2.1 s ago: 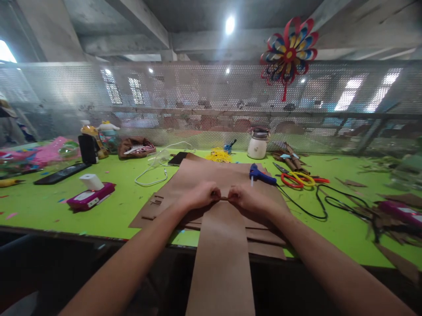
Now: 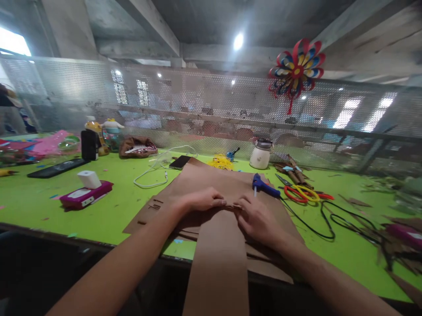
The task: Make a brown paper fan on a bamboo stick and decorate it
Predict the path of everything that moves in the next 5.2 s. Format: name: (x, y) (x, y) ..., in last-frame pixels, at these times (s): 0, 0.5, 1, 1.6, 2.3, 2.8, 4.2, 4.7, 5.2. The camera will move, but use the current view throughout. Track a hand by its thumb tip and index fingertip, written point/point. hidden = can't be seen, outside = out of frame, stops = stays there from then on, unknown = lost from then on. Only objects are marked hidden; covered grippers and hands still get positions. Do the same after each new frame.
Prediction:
long brown paper strip: (220, 262) (223, 261) (229, 262) (229, 259) (230, 259) (231, 259) (239, 255) (234, 268) (224, 273)
left hand: (227, 204)/(217, 211) (231, 203)/(225, 207) (229, 207)/(218, 213) (229, 201)/(221, 211) (228, 203)/(222, 211) (225, 205)/(222, 211) (232, 208)/(234, 208) (224, 186)/(224, 195) unknown
right hand: (238, 210)/(236, 210) (236, 203)/(241, 216) (236, 205)/(240, 216) (232, 203)/(237, 211) (234, 204)/(240, 212) (234, 204)/(241, 212) (240, 204)/(237, 202) (232, 201)/(236, 202) (234, 205)/(232, 206)

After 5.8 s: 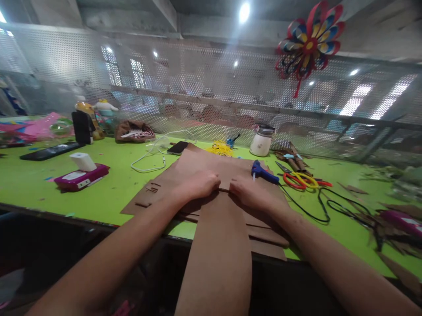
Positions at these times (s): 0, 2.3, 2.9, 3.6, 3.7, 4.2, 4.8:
long brown paper strip: (221, 253) (222, 242) (222, 240) (221, 241) (221, 241) (220, 243) (221, 245)
left hand: (215, 186)/(214, 191) (226, 181)/(224, 189) (228, 182)/(224, 189) (227, 182)/(225, 189) (227, 183)/(225, 189) (228, 185)/(224, 192) (228, 185)/(222, 192)
right hand: (233, 192)/(233, 195) (232, 182)/(230, 183) (234, 182)/(234, 191) (236, 177)/(241, 194) (236, 178)/(240, 193) (234, 184)/(242, 196) (231, 187)/(242, 198)

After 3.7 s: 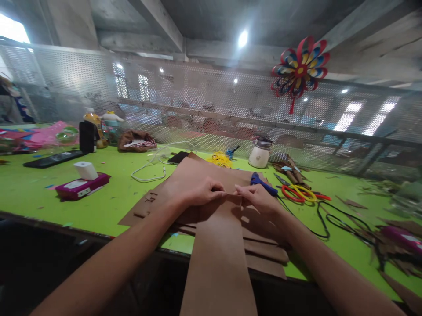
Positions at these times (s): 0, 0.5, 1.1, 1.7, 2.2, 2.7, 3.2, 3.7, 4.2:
long brown paper strip: (220, 256) (218, 258) (220, 260) (233, 261) (234, 263) (239, 264) (233, 265) (228, 264) (224, 260)
left hand: (226, 195)/(224, 201) (228, 197)/(223, 203) (227, 197)/(222, 204) (225, 200)/(218, 208) (226, 204)/(213, 208) (228, 202)/(214, 209) (228, 209)/(225, 212) (229, 203)/(215, 208) (225, 197)/(215, 203)
right hand: (235, 190)/(239, 206) (233, 196)/(242, 208) (230, 199)/(241, 210) (233, 201)/(246, 212) (234, 202)/(244, 211) (230, 205)/(231, 211) (228, 204)/(233, 215) (235, 202)/(241, 211) (240, 198)/(241, 204)

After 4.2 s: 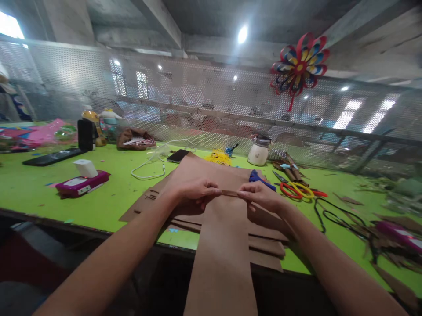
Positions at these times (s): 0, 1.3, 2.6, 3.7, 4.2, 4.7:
long brown paper strip: (223, 255) (244, 241) (221, 258) (220, 257) (226, 252) (228, 251)
left hand: (224, 194)/(214, 200) (219, 174)/(221, 184) (214, 201)/(214, 204) unknown
right hand: (238, 195)/(239, 201) (235, 184)/(233, 187) (230, 203)/(230, 206) (233, 203)/(231, 204) (236, 195)/(232, 194) (233, 193)/(236, 202)

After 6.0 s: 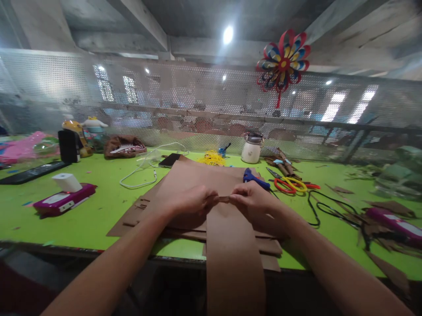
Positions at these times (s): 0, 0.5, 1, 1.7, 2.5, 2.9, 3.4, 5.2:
long brown paper strip: (233, 257) (229, 257) (233, 251) (204, 250) (209, 268) (217, 271) (217, 274) (216, 255)
left hand: (218, 200)/(210, 210) (217, 199)/(210, 207) (216, 196)/(216, 203) (211, 184)/(216, 187) (209, 201)/(210, 202) (211, 203)/(209, 205) (208, 202)/(208, 205) unknown
right hand: (233, 199)/(235, 206) (235, 198)/(238, 203) (242, 181)/(236, 185) (222, 198)/(223, 201) (224, 202)/(222, 204) (221, 204)/(222, 207) (226, 206)/(226, 208) (226, 201)/(222, 202)

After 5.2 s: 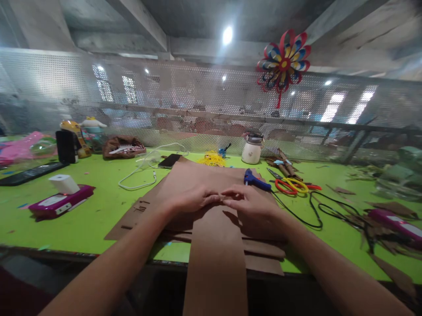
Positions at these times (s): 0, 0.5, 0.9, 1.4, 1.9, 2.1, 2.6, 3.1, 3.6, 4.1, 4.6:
long brown paper strip: (218, 259) (217, 265) (218, 266) (220, 264) (218, 261) (228, 253) (228, 250) (226, 250) (223, 256) (223, 269) (229, 271)
right hand: (227, 203)/(223, 204) (229, 206)/(234, 214) (231, 204)/(233, 212) (234, 204)/(237, 210) (236, 195)/(234, 200) (240, 187)/(233, 183) (232, 209)/(227, 202) (226, 206)/(225, 205) stops

